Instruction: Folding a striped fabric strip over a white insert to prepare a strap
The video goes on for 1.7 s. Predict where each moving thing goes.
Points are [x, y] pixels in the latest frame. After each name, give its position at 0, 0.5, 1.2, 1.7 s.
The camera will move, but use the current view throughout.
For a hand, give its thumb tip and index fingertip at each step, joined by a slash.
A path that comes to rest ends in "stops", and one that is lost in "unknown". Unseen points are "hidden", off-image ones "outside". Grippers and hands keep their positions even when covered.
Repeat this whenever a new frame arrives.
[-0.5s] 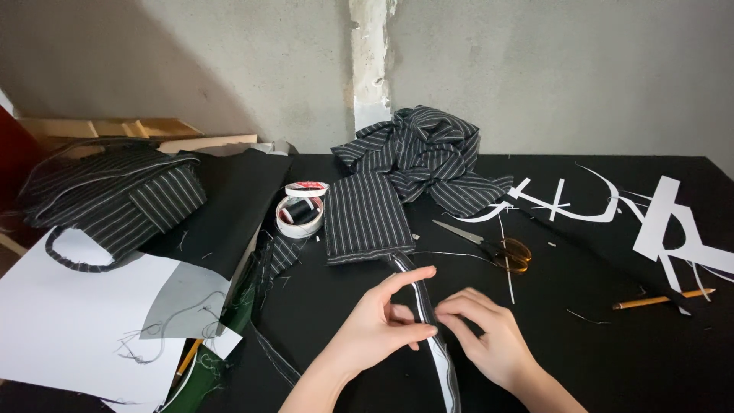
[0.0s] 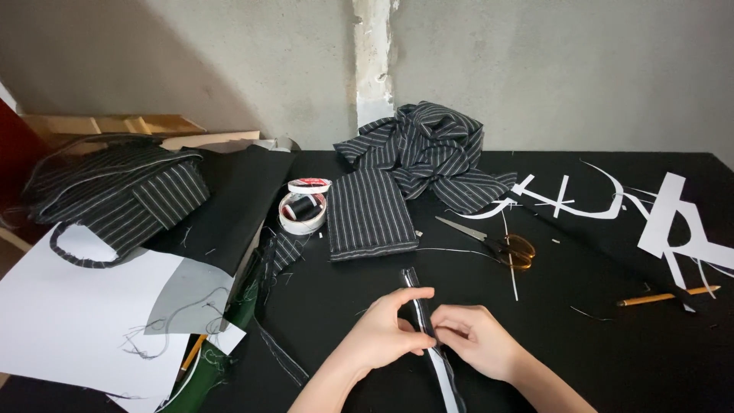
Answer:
right hand: [435, 331]/[436, 341] [438, 332]/[443, 343] [436, 334]/[438, 344] [430, 337]/[433, 324]

